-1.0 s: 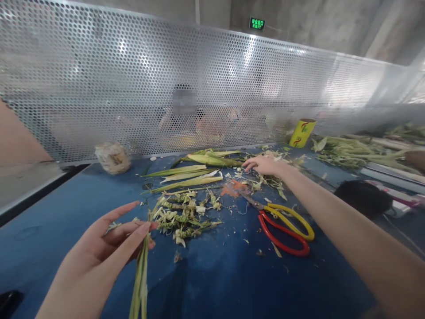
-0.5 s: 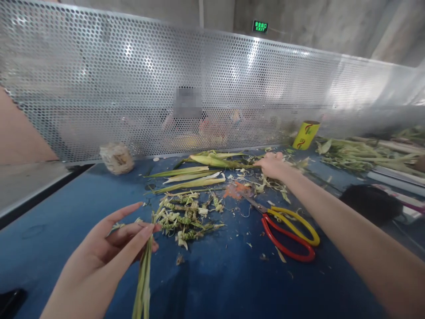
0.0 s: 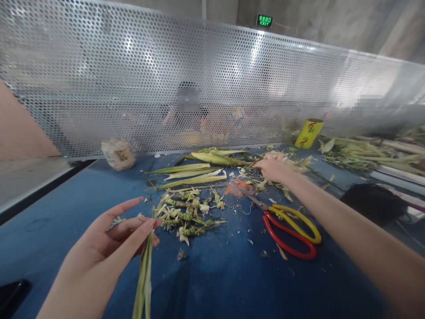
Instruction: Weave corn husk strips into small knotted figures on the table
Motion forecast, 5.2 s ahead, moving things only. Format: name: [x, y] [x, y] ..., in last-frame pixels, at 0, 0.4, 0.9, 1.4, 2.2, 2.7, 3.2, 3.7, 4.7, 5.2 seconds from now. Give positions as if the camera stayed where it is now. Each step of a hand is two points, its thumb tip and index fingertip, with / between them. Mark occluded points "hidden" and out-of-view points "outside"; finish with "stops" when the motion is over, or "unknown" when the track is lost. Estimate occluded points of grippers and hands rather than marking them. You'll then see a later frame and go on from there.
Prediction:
knotted bunch of long green corn husk strips: [145, 268] [145, 268] [145, 268] [145, 270] [144, 266] [146, 265] [145, 266] [140, 287] outside outside
left hand: [154, 224]/[139, 202] [154, 225]/[138, 203] [155, 225]/[138, 203] [155, 222]/[139, 201] [155, 221]/[137, 201] [153, 223]/[136, 201] [154, 222]/[138, 202] [152, 221]/[137, 201] [152, 231]/[145, 206] [148, 232]/[144, 206]
right hand: [264, 168]/[253, 169] [264, 170]/[250, 166] [263, 173]/[249, 168] [265, 172]/[251, 165] [266, 173]/[252, 164] [269, 170]/[258, 159] [270, 171]/[258, 163] [243, 180]/[246, 186] [163, 226]/[162, 230] [175, 225]/[176, 219]

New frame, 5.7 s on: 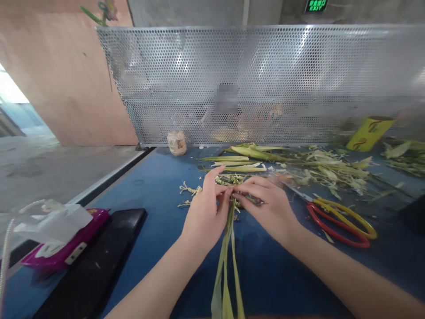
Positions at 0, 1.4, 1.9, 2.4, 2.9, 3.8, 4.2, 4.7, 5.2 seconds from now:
knotted bunch of long green corn husk strips: [228, 246] [227, 252] [229, 247] [228, 248] [227, 251] [253, 247] [254, 247] [234, 250] [233, 248]
left hand: [229, 190]/[224, 167] [225, 191]/[223, 169] [223, 189]/[220, 168] [224, 186]/[220, 168] [225, 188]/[222, 168] [240, 200]/[217, 175] [244, 198]/[225, 176] [242, 198]/[227, 177] [241, 196]/[227, 177]
right hand: [237, 193]/[230, 191] [233, 194]/[229, 201] [235, 189]/[233, 193] [235, 196]/[227, 194] [238, 198]/[233, 200] [240, 192]/[232, 189] [243, 191]/[237, 191] [241, 190]/[243, 193] [241, 187]/[243, 196]

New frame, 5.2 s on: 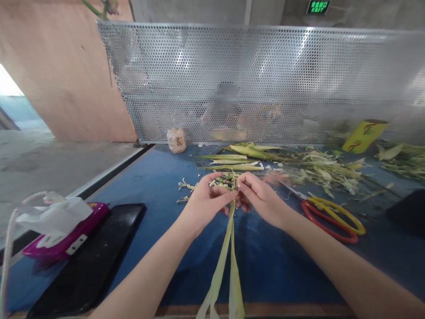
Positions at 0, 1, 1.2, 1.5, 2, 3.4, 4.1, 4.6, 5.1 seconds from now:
knotted bunch of long green corn husk strips: [230, 241] [224, 243] [224, 240] [225, 239] [228, 240] [213, 238] [211, 239] [208, 246] [209, 246]
left hand: [238, 191]/[225, 174] [231, 193]/[221, 164] [231, 190]/[220, 164] [232, 194]/[224, 159] [236, 191]/[215, 156] [235, 185]/[219, 171] [227, 183]/[215, 177] [226, 183]/[214, 182] [230, 185]/[217, 181]
right hand: [239, 184]/[240, 192] [234, 191]/[236, 195] [235, 186]/[237, 193] [234, 186]/[239, 195] [235, 185]/[238, 193] [233, 194]/[237, 192] [236, 191]/[229, 190] [237, 194]/[228, 197] [235, 190]/[233, 190]

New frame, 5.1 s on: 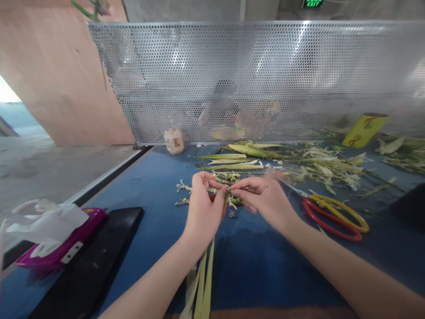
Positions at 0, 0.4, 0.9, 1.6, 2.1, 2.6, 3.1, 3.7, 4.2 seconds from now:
knotted bunch of long green corn husk strips: [207, 251] [215, 247] [222, 233] [221, 233] [221, 235] [222, 235] [224, 234] [225, 238] [221, 233]
left hand: [227, 186]/[215, 182] [230, 189]/[218, 179] [236, 193]/[223, 178] [239, 197]/[204, 152] [234, 190]/[199, 163] [238, 194]/[194, 159] [236, 200]/[197, 146] [241, 207]/[210, 160] [235, 198]/[218, 169]
right hand: [233, 191]/[231, 191] [234, 189]/[237, 179] [239, 195]/[238, 182] [241, 196]/[239, 171] [238, 198]/[234, 175] [237, 193]/[234, 181] [241, 196]/[237, 187] [240, 190]/[241, 183] [243, 194]/[241, 178]

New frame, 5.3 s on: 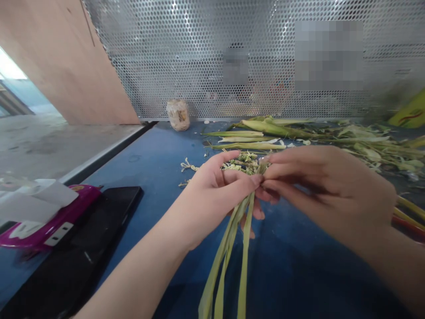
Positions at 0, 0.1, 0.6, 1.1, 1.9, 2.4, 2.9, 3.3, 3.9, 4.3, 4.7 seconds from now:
knotted bunch of long green corn husk strips: [235, 230] [234, 230] [237, 230] [245, 230] [246, 235] [243, 234] [241, 234] [243, 234] [239, 234] [239, 235] [240, 237]
left hand: [265, 174]/[250, 151] [266, 175]/[244, 145] [266, 175]/[243, 143] [265, 178]/[244, 145] [268, 176]/[234, 124] [263, 173]/[227, 120] [262, 173]/[232, 127] [250, 168]/[229, 133] [254, 168]/[233, 137] [252, 176]/[231, 141] [251, 174]/[227, 142]
right hand: [269, 183]/[259, 167] [272, 174]/[267, 153] [266, 177]/[271, 152] [276, 177]/[269, 161] [286, 174]/[257, 165] [279, 174]/[266, 174] [274, 179]/[277, 170] [272, 180]/[278, 177] [267, 183]/[262, 171] [268, 175]/[253, 171] [268, 174]/[256, 174]

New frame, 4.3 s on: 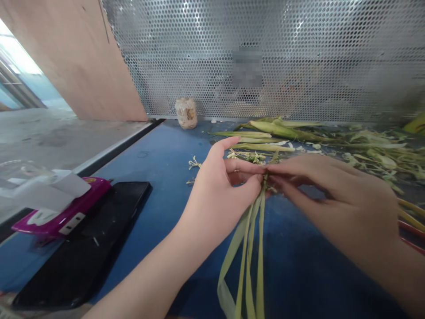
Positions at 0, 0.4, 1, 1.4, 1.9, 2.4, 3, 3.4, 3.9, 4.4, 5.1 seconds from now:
knotted bunch of long green corn husk strips: [250, 235] [252, 237] [228, 237] [212, 239] [211, 242] [215, 244] [219, 246] [219, 247] [222, 242] [244, 239] [257, 249]
left hand: [266, 176]/[244, 140] [265, 174]/[239, 141] [249, 167]/[229, 146] [245, 164]/[233, 147] [248, 169]/[241, 156] [249, 174]/[244, 158] [253, 186]/[254, 168] [252, 176]/[251, 165] [254, 169]/[243, 149] [283, 181]/[291, 167] [292, 197]/[353, 143]
right hand: [282, 176]/[267, 171] [282, 175]/[270, 174] [278, 181]/[264, 177] [263, 182]/[258, 190] [260, 186]/[261, 199] [262, 188]/[245, 176] [264, 190]/[246, 184] [268, 183]/[257, 187] [267, 175]/[260, 182] [282, 173]/[276, 178] [284, 189]/[282, 194]

